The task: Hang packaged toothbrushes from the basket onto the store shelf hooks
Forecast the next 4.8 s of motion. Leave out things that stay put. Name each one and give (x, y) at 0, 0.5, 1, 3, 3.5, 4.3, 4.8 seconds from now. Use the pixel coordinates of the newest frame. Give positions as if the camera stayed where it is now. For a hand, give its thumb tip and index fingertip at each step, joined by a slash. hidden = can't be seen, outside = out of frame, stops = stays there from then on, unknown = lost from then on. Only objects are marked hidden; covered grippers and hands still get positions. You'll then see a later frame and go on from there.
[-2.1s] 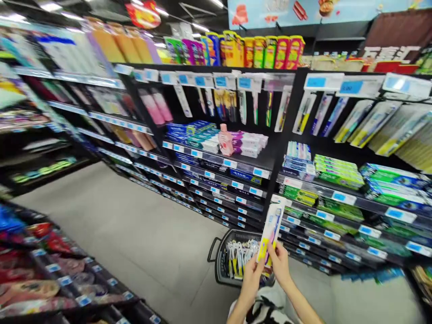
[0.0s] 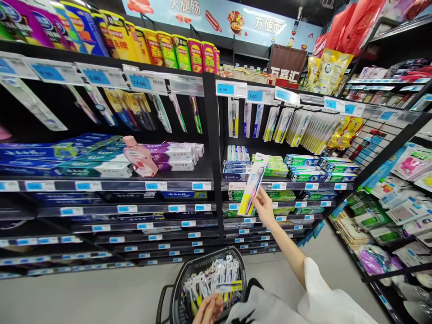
purple toothbrush in white-yellow pack: (252, 187) (219, 248) (234, 233) (289, 129) (284, 129) hidden hidden
right hand: (251, 198)/(250, 186) (218, 258)/(221, 249) unknown

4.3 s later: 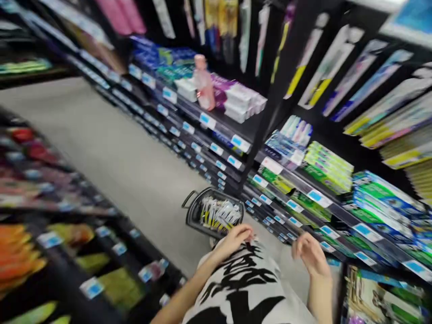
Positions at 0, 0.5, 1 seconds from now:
left hand: (252, 231)/(253, 234) (214, 241)/(219, 242) (198, 231)/(201, 232)
right hand: (312, 246)/(303, 244) (246, 222)/(248, 225) (245, 228)/(246, 232)

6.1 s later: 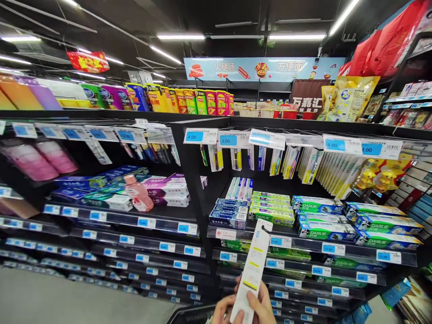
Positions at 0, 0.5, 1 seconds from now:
right hand: (251, 290)/(245, 279) (245, 301)/(253, 281) (258, 275)/(255, 279)

